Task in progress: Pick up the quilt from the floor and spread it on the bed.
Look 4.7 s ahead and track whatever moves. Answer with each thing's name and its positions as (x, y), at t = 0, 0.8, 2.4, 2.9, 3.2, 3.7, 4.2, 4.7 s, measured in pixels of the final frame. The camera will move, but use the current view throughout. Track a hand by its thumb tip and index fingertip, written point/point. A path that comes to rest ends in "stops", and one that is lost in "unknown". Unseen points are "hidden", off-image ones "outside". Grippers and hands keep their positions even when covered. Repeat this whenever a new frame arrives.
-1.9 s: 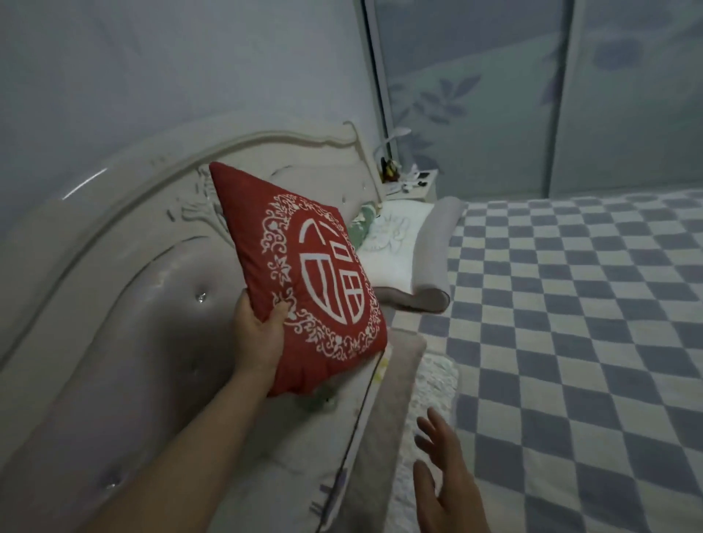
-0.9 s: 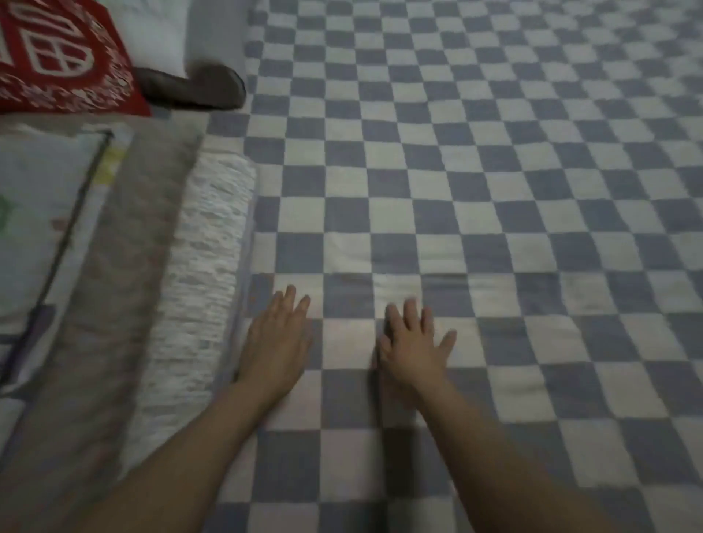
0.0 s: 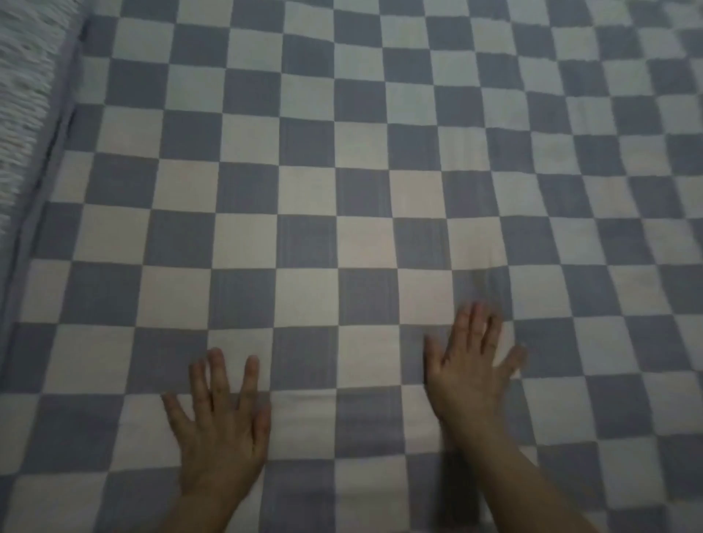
left hand: (259, 396)/(245, 352) (316, 521)/(296, 509) (626, 378)/(603, 337) (631, 379)/(592, 344) unknown
right hand: (434, 335)/(472, 305) (414, 387)/(411, 338) (664, 221)/(683, 202) outside unknown

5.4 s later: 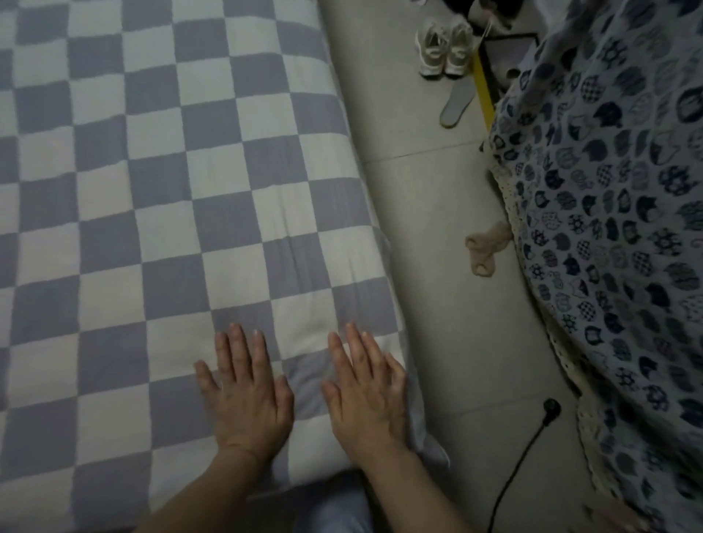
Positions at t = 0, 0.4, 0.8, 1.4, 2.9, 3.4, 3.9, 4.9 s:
left hand: (276, 376)/(246, 332) (277, 362)/(251, 322) (270, 364)/(251, 337) (342, 223)/(300, 212) (323, 254)/(279, 239) (305, 272)/(272, 251) (366, 489)/(356, 510) (240, 86)/(212, 103)
right hand: (326, 377)/(336, 327) (318, 269)/(312, 274) (236, 225)/(222, 189) (278, 156)/(268, 128) (380, 247)/(381, 243) (355, 200)/(340, 186) (361, 398)/(328, 413) (257, 35)/(240, 29)

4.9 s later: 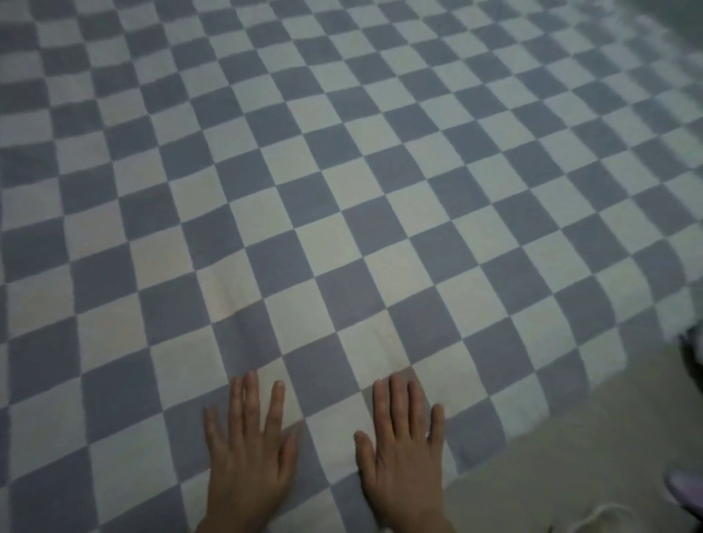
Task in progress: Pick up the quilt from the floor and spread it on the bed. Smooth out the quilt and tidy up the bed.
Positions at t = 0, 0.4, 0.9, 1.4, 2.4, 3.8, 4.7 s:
left hand: (289, 421)/(270, 382) (354, 322)/(352, 295) (502, 461)/(509, 427) (695, 287)/outside outside outside unknown
right hand: (366, 422)/(386, 380) (413, 273)/(413, 250) (546, 413)/(526, 384) outside outside outside unknown

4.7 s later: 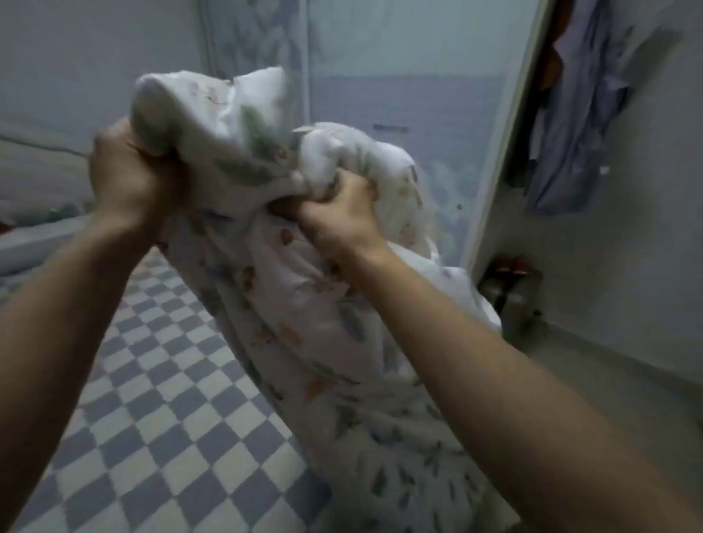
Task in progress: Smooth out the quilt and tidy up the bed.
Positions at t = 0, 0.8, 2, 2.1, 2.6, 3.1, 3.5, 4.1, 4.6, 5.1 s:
white quilt with leaf print: (324, 297) (241, 484) (234, 479) (216, 488) (209, 492) (200, 496) (232, 489) outside (108, 499) (190, 434)
left hand: (192, 153)/(186, 146) (330, 489)/(331, 466) (239, 403)/(200, 370) (274, 445)/(251, 411) (313, 504)/(262, 482) (277, 470)/(278, 465) (132, 388)/(140, 378) outside outside outside
right hand: (273, 203)/(281, 197) (392, 481)/(400, 472) (392, 505)/(409, 481) (391, 502)/(419, 473) outside (318, 522)/(322, 525) (306, 368)/(304, 367) outside (13, 479)/outside (109, 214)/(88, 221)

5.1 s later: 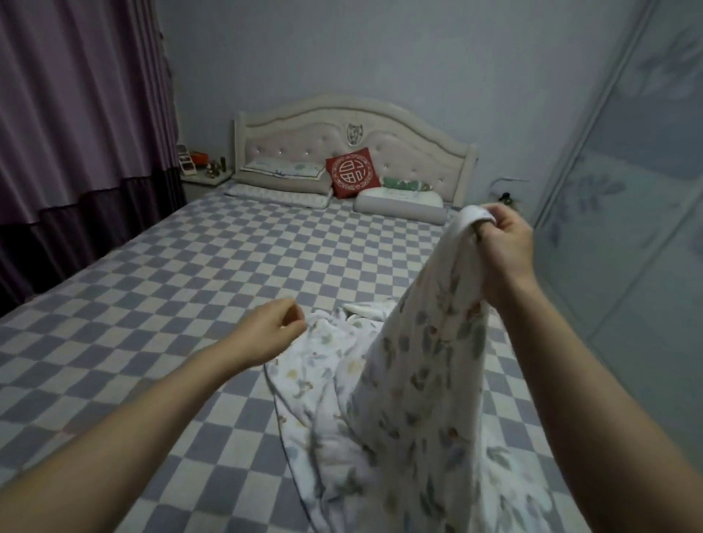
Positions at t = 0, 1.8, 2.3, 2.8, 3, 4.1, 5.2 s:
white quilt with leaf print: (406, 396) (376, 398) (331, 329) (283, 254) (279, 261) (320, 359) (443, 324)
left hand: (307, 318)/(303, 323) (323, 376)/(318, 385) unknown

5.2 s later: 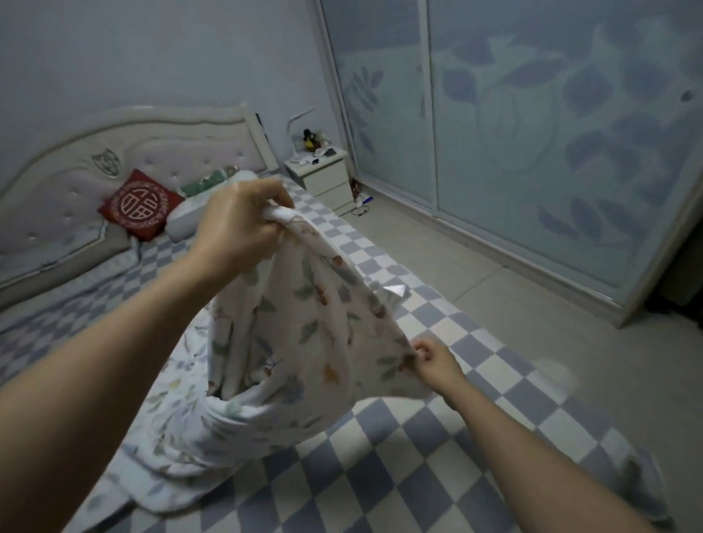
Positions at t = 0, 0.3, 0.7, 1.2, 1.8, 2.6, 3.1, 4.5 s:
white quilt with leaf print: (258, 363) (339, 394) (405, 424) (409, 416) (356, 420) (259, 462) (356, 450) (463, 396)
left hand: (281, 217)/(294, 210) (332, 284)/(337, 282) (415, 270)/(416, 280) (444, 406)/(457, 396) (385, 381)/(384, 379) outside (375, 362)/(382, 354) (460, 343)/(463, 338)
right hand: (411, 355)/(409, 362) (590, 410)/(577, 414) outside outside (620, 421)/(610, 426) (427, 339)/(427, 348) (537, 417)/(540, 430) (619, 424)/(650, 429)

